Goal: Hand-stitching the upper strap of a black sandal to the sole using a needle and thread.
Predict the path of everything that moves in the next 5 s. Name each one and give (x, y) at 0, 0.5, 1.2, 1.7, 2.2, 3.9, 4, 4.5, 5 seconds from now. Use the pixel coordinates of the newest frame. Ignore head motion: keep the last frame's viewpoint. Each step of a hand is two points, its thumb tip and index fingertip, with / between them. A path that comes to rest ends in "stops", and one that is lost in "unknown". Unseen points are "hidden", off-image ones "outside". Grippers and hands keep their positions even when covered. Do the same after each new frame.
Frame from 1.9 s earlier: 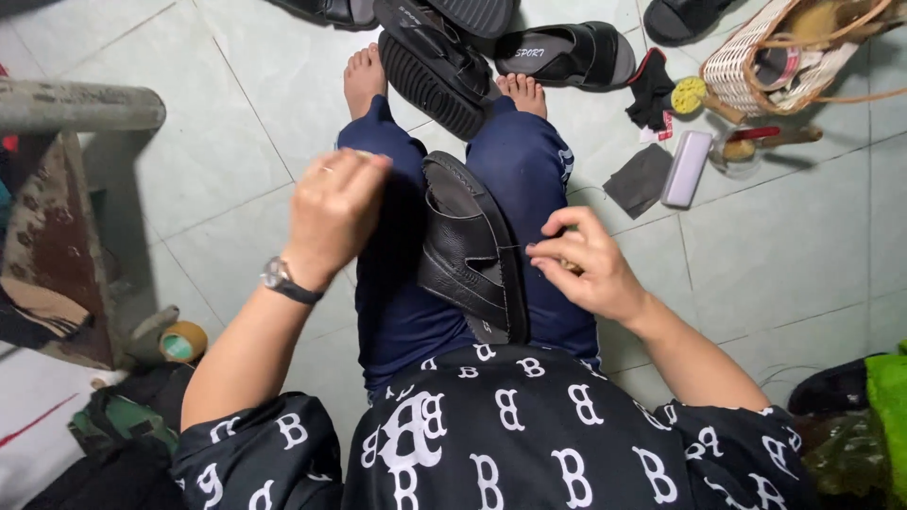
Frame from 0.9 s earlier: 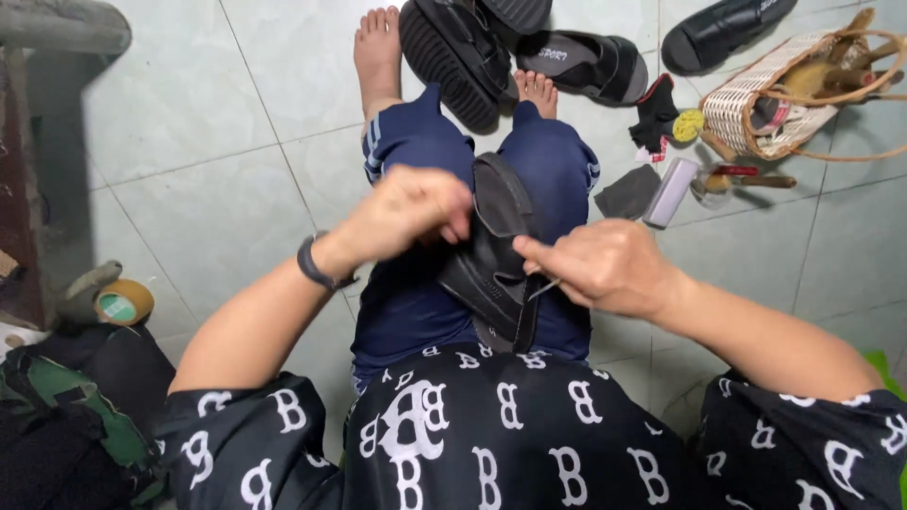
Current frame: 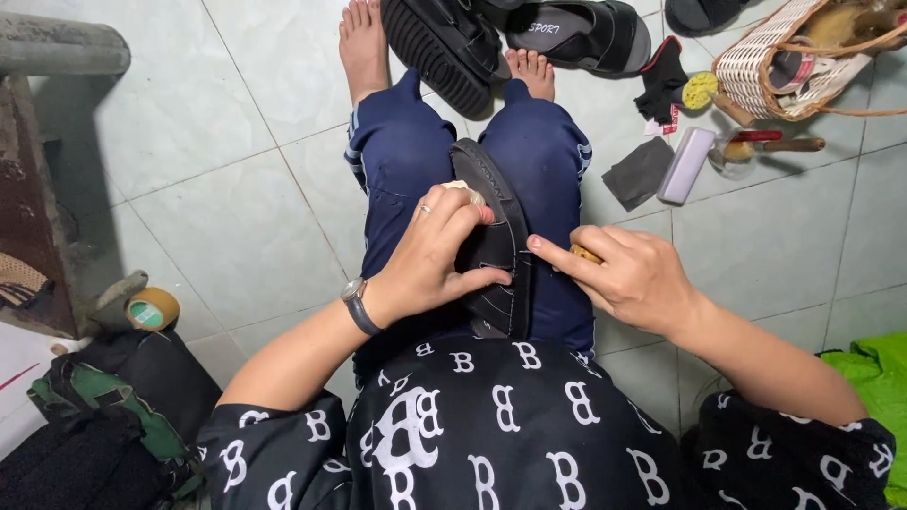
black slide sandal: (492, 241) (492, 250) (487, 264) (498, 234) (504, 245) (492, 229) stops
wooden-handled stitching awl: (581, 255) (577, 260) (554, 276) (564, 255) (565, 265) outside (860, 198) (575, 244) (576, 235)
thin dark thread: (400, 194) (393, 202) hidden hidden hidden (412, 176) (446, 186) (452, 172) hidden
left hand: (514, 285)/(493, 219) (523, 287)/(502, 225) (506, 303)/(502, 230) (478, 221)/(488, 224) (504, 222)/(502, 195) (299, 124)/(297, 86) (399, 179)/(402, 143) (432, 123)/(446, 148) (438, 193)/(426, 140)
right hand: (560, 264)/(530, 240) (576, 259)/(532, 241) (539, 278)/(532, 250) (556, 256)/(554, 241) (552, 268)/(553, 244) (840, 170)/(830, 166) (669, 222)/(669, 180) (554, 223)/(526, 207) (575, 242)/(541, 214)

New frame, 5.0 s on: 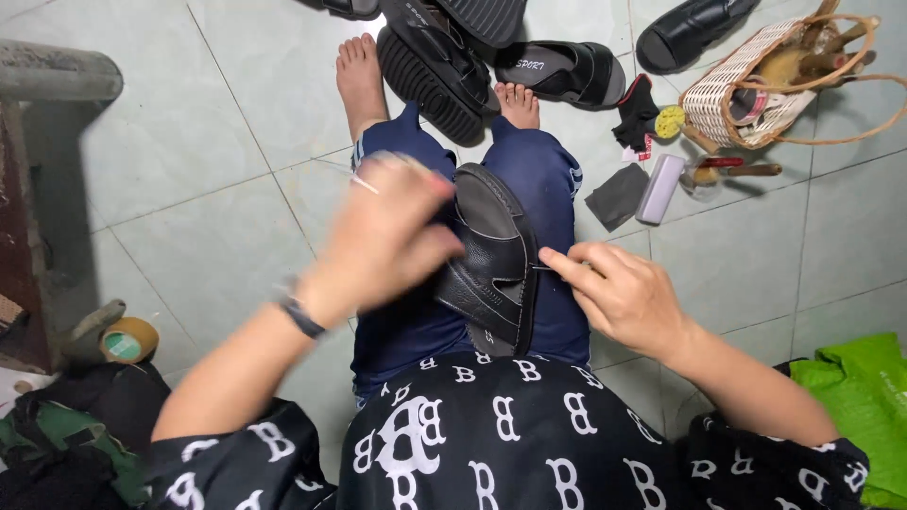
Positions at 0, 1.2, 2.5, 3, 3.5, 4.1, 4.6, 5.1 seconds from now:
wooden-handled stitching awl: (574, 269) (561, 268) (655, 268) (614, 302) (601, 273) (610, 277) (573, 287) (592, 267)
thin dark thread: hidden hidden hidden (481, 218) (501, 226) (492, 225) (463, 231) hidden
left hand: (445, 228)/(435, 179) (503, 279)/(508, 211) (492, 236)/(507, 218) (464, 207)/(471, 212) (470, 222)/(480, 227) (463, 225)/(461, 207) (429, 184)/(438, 211) (529, 298)/(516, 231)
right hand: (573, 276)/(541, 249) (552, 275)/(542, 249) (649, 297)/(621, 250) (570, 322)/(572, 310) (588, 262)/(569, 235) (580, 296)/(590, 232) (555, 269)/(529, 242) (577, 273)/(540, 253)

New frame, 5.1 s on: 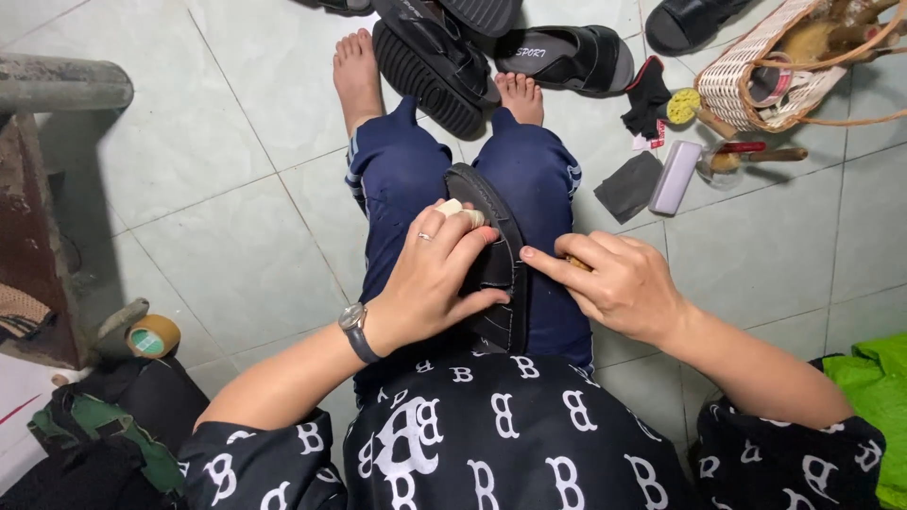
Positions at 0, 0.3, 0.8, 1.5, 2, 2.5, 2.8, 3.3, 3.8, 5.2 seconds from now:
black slide sandal: (489, 261) (488, 265) (483, 264) (486, 265) (488, 266) (477, 252) (477, 244) (483, 246) (479, 251) (491, 259)
wooden-handled stitching awl: (577, 262) (569, 267) hidden hidden hidden (536, 316) (544, 315) (561, 267) hidden (560, 255)
thin dark thread: hidden hidden hidden hidden hidden (476, 232) (478, 222) (493, 224) (397, 205) hidden
left hand: (512, 296)/(495, 228) (517, 288)/(497, 239) (518, 291)/(504, 237) (487, 241)/(498, 238) (482, 252)/(489, 223) (446, 204)/(462, 206) (447, 213)/(452, 212) (450, 218)/(455, 215) (254, 160)/(263, 132) (528, 279)/(504, 229)
right hand: (561, 269)/(523, 249) (554, 268)/(520, 248) (537, 270)/(515, 245) (543, 280)/(530, 250) (541, 281)/(528, 253) (540, 314)/(509, 314) (510, 320)/(524, 314) (552, 253)/(535, 244) unknown

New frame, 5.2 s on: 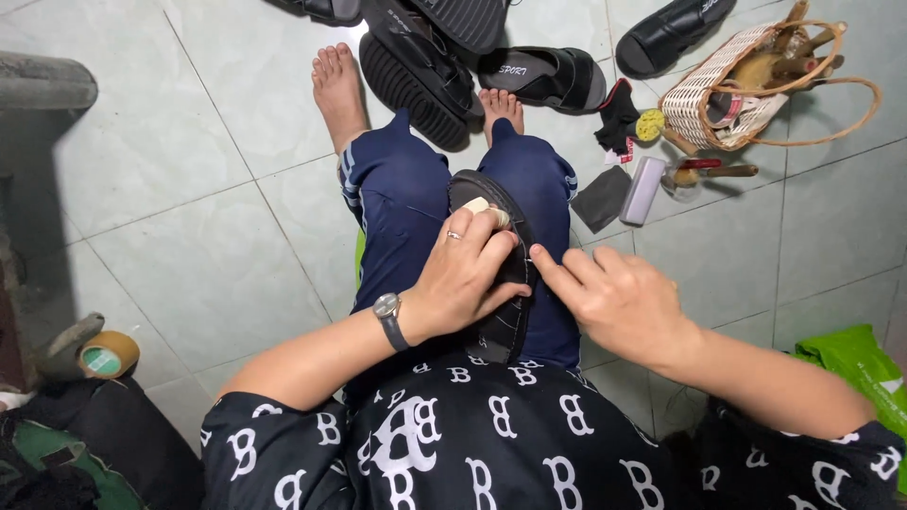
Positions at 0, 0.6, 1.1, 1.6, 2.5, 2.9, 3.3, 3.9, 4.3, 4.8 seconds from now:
wooden-handled stitching awl: (567, 266) hidden hidden (583, 276) (554, 276) (647, 286) (593, 315) (773, 295) (572, 269) (588, 266)
thin dark thread: hidden hidden hidden hidden hidden (583, 270) (511, 245) (564, 249) (516, 239) (454, 225)
left hand: (536, 289)/(515, 240) (478, 255)/(471, 253) (505, 234)/(514, 234) (496, 255)/(506, 230) (492, 250)/(493, 224) (485, 244)/(502, 227) (470, 250)/(493, 226) (358, 230)/(378, 177) (468, 270)/(479, 284) (449, 233)/(434, 203)
right hand: (571, 271)/(534, 249) (548, 281)/(541, 257) (548, 279)/(543, 257) (557, 285)/(542, 256) (560, 276)/(539, 255) (644, 314)/(596, 267) (557, 327)/(558, 321) (776, 298)/(792, 278) (554, 265)/(538, 229) (573, 277)/(548, 251)

